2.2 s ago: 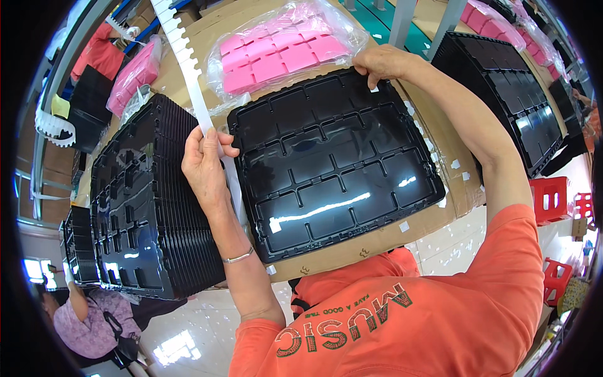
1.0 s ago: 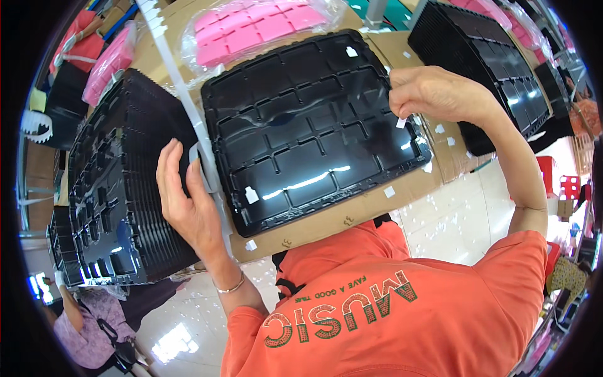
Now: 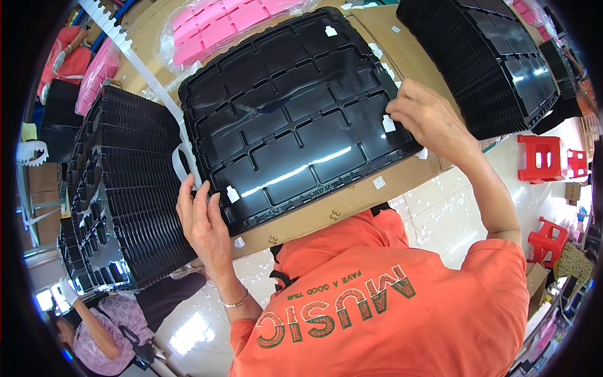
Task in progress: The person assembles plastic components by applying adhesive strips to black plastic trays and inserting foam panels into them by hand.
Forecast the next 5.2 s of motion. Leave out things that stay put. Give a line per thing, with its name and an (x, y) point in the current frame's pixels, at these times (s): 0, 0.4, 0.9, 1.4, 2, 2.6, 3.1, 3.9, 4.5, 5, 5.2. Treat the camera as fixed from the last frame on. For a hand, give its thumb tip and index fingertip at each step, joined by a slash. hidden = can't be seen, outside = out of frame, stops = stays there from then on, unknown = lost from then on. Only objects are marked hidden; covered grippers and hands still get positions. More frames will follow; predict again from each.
left hand: (213, 197)/(206, 185) (214, 201)/(210, 190) (221, 199)/(214, 181) (231, 199)/(227, 192) (229, 191)/(226, 193) (247, 272)/(236, 269) (188, 98)/(193, 87) (182, 104)/(187, 93) (185, 99)/(188, 87) (199, 50)/(202, 43) (194, 50)/(198, 44)
right hand: (398, 115)/(396, 109) (400, 136)/(398, 124) (399, 125)/(397, 115) (399, 123)/(398, 115) (397, 119)/(401, 118) (422, 133)/(415, 124) (344, 21)/(335, 25) (341, 23)/(336, 26) (338, 24)/(336, 24) (432, 80)/(416, 66) outside

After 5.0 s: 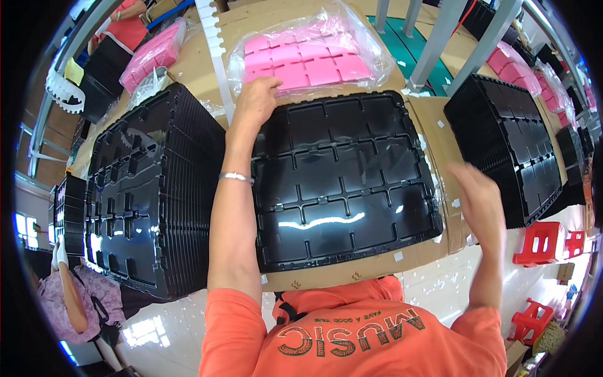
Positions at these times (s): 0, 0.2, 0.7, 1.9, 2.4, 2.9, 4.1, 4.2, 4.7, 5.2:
pink foam sheet: (303, 58) (303, 58) (302, 62) (302, 58) (303, 57) (314, 70) (334, 180) (333, 181) (335, 183) (338, 187)
left hand: (274, 90)/(277, 82) (265, 85)/(269, 79) (260, 91)/(259, 85) (254, 78)/(256, 76) (257, 77)/(250, 75) (256, 113)/(265, 99) (277, 253)/(281, 245) (277, 254)/(281, 245) (277, 256)/(282, 244) (270, 284)/(273, 270)
right hand: (462, 181)/(453, 168) (381, 70)/(373, 60) (368, 77)/(367, 71) (362, 63)/(361, 61) (359, 59)/(360, 56) (391, 81)/(384, 69) (431, 218)/(421, 209) (431, 219)/(421, 209) (432, 222)/(421, 211) (454, 225)/(446, 216)

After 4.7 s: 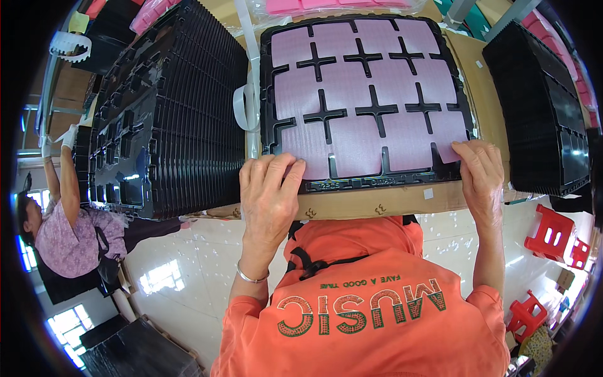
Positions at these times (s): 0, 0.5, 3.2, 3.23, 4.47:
black plastic tray: (362, 98) (362, 98) (362, 98) (362, 98) (367, 84)
pink foam sheet: (365, 94) (368, 100) (366, 94) (366, 95) (367, 81)
left hand: (292, 178)/(298, 163) (281, 209)/(285, 192) (305, 61)/(279, 47) (304, 61)/(278, 47) (249, 59)/(245, 59)
right hand: (469, 161)/(459, 143) (492, 169)/(486, 156) (417, 52)/(428, 35) (416, 51)/(428, 35) (465, 53)/(461, 52)

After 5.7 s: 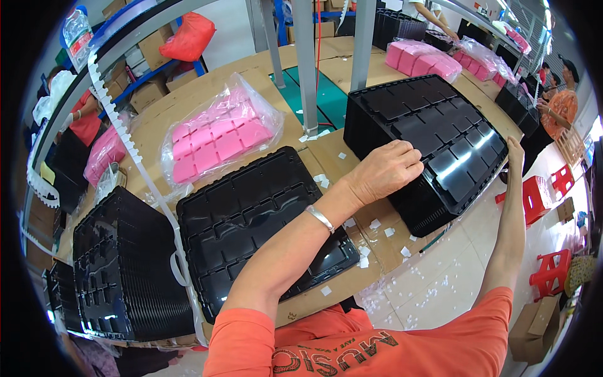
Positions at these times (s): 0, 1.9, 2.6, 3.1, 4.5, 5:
long white adhesive tab strip: (146, 179) (125, 173) (122, 165) (180, 267) (119, 174) (117, 170)
small white adhesive tab: hidden hidden hidden hidden (270, 177) (288, 171)
left hand: (409, 174)/(416, 167) (131, 196)/(132, 188) (131, 194)/(136, 189) (121, 194)/(128, 192) (129, 194)/(134, 189) (125, 193)/(133, 188)
right hand: (508, 137)/(506, 135) (200, 212)/(200, 206) (129, 167)/(138, 169) (201, 287)/(205, 278) (281, 165)/(280, 163) (289, 158)/(288, 153)

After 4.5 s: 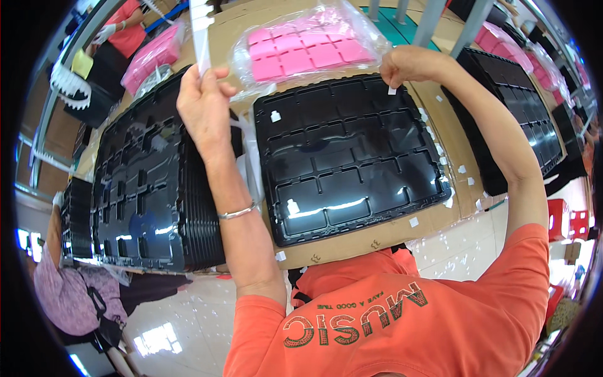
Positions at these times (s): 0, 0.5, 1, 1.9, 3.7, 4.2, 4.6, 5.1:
long white adhesive tab strip: (202, 45) (200, 40) (218, 33) (233, 67) stops
small white adhesive tab: hidden hidden (221, 19) (428, 176) (429, 174) hidden hidden hidden
left hand: (212, 69)/(218, 66) (208, 66)/(216, 65) (227, 62)/(235, 63) (274, 205)/(271, 190) (283, 217)/(277, 203) (287, 210)/(285, 200) (286, 212)/(285, 204) (287, 207)/(285, 206)
right hand: (395, 85)/(394, 83) (390, 83)/(390, 79) (213, 20)/(226, 27) (430, 171)/(431, 164) (445, 197)/(447, 195) (439, 253)/(433, 240) (433, 234)/(431, 217) (427, 229)/(425, 211)

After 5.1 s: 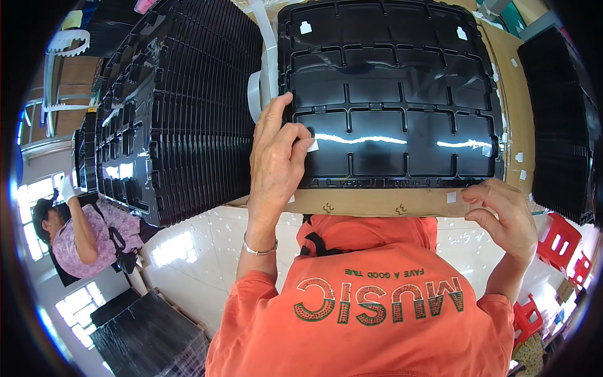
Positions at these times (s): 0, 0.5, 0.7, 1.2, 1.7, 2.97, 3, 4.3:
left hand: (306, 141)/(303, 139) (278, 164)/(277, 156) (306, 30)/(307, 21) (302, 34)/(297, 26) (305, 24)/(299, 25) (325, 219)/(330, 200) (332, 217)/(338, 199) outside
right hand: (465, 218)/(470, 196) (506, 110)/(504, 100) (475, 32)/(469, 27) (470, 32)/(463, 31) (462, 32)/(462, 31) (461, 31)/(464, 31) (461, 31)/(464, 31) outside

